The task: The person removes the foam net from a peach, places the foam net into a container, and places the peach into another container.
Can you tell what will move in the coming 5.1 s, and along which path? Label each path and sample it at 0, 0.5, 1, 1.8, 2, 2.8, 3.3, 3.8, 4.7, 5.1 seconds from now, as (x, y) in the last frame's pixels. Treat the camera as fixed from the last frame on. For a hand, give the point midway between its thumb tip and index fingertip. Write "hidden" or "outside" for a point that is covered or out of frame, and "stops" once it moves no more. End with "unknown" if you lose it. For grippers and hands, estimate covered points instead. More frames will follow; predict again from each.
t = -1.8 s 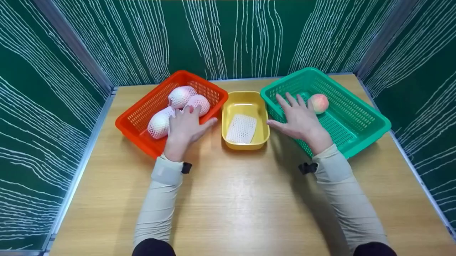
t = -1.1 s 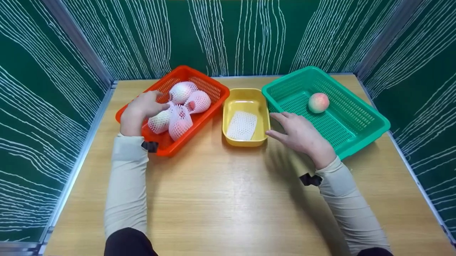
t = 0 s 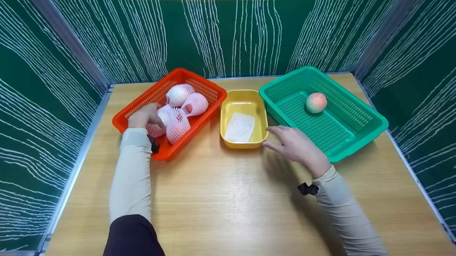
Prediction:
pale yellow-pink peach: (156, 127) (158, 125) (160, 124) (160, 122) (159, 121) (155, 111) (165, 103) (183, 110) (232, 141) (241, 151)
white foam net sleeve: (160, 122) (163, 119) (163, 118) (163, 116) (162, 115) (158, 106) (168, 100) (186, 110) (237, 141) (247, 152)
left hand: (174, 117) (174, 118) (174, 119) (175, 116) (172, 116) (167, 107) (175, 103) (192, 112) (238, 139) (249, 151)
right hand: (273, 135) (242, 132) (209, 124) (205, 123) (205, 123) (205, 124) (206, 122) (220, 122) (270, 138) (274, 145)

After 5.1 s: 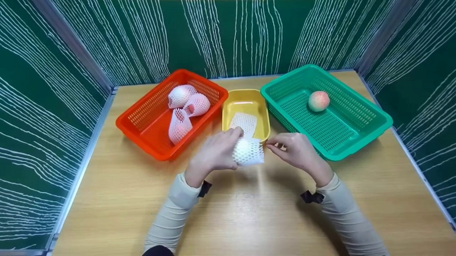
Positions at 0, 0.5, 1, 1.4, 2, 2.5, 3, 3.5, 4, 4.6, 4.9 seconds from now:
pale yellow-pink peach: (242, 151) (245, 159) (245, 161) stops
white foam net sleeve: (248, 151) (251, 160) (251, 162) (251, 163) (247, 162) (242, 160) (242, 160) (242, 160) (243, 160) (244, 160) (245, 162)
left hand: (250, 150) (252, 157) (252, 160) (252, 160) (253, 163) (239, 156) (229, 154) (239, 153) (248, 155) (251, 158) (252, 160)
right hand: (276, 145) (279, 149) (281, 151) (281, 151) (280, 153) (283, 154) (282, 156) (279, 156) (276, 158) stops

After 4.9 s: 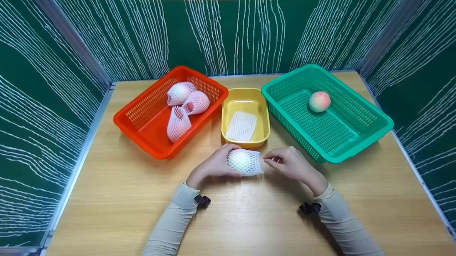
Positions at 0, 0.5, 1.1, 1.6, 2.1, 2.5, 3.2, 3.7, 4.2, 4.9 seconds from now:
pale yellow-pink peach: (241, 161) (241, 159) (245, 158) (245, 159) (246, 160) (247, 160) (252, 160) (254, 160) (257, 161) (264, 162)
white foam net sleeve: (244, 162) (246, 159) (251, 159) stops
left hand: (251, 160) (252, 158) (259, 158) (260, 158) (260, 160) (261, 159) (249, 153) (248, 153) (247, 151) (244, 152)
right hand: (274, 160) (278, 155) (279, 161) (268, 161) (264, 164) (263, 164) (267, 162) (271, 163) (275, 163) (280, 164)

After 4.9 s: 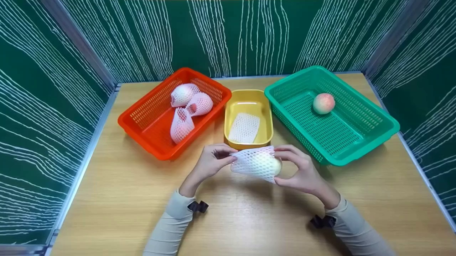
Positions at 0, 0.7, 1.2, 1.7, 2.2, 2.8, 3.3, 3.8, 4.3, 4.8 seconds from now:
pale yellow-pink peach: (266, 164) (275, 164) (282, 164) (290, 163) (294, 161) stops
white foam net sleeve: (254, 163) (252, 163) (250, 162) (250, 159) (249, 146) (243, 120) (243, 113) (244, 114) (243, 118) (245, 118)
left hand: (246, 153) (245, 154) (242, 153) (241, 151) (239, 146) (239, 129) (246, 124) (249, 123) (249, 129) (255, 130)
right hand: (282, 166) (288, 167) (296, 167) (304, 165) (308, 164) stops

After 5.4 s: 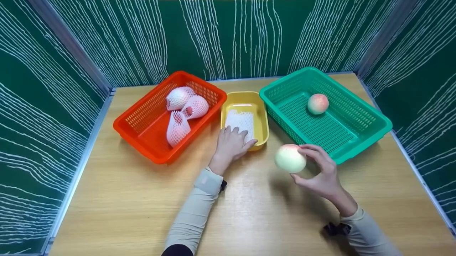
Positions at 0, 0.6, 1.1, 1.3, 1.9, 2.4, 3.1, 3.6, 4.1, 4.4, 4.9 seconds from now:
pale yellow-pink peach: (291, 159) (293, 158) (295, 154) (297, 148) (311, 111) (308, 92) (303, 90) (300, 94) (298, 98) stops
right hand: (304, 162) (306, 161) (309, 153) (311, 149) (323, 112) (317, 93) (311, 91) (306, 96) (303, 99) stops

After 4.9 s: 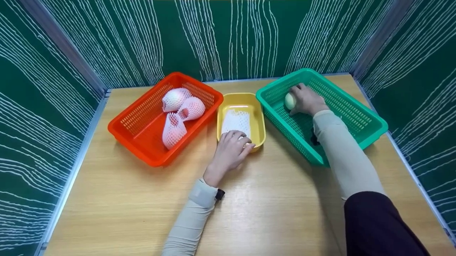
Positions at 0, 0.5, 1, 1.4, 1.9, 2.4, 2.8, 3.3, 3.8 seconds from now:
left hand: (261, 143) (261, 143) (262, 144) (262, 144) (261, 144) (257, 147) (250, 153) (239, 159) (215, 156)
right hand: (299, 101) (299, 102) (299, 102) (299, 99) (308, 103) (299, 121) (288, 137) (267, 146) (234, 142)

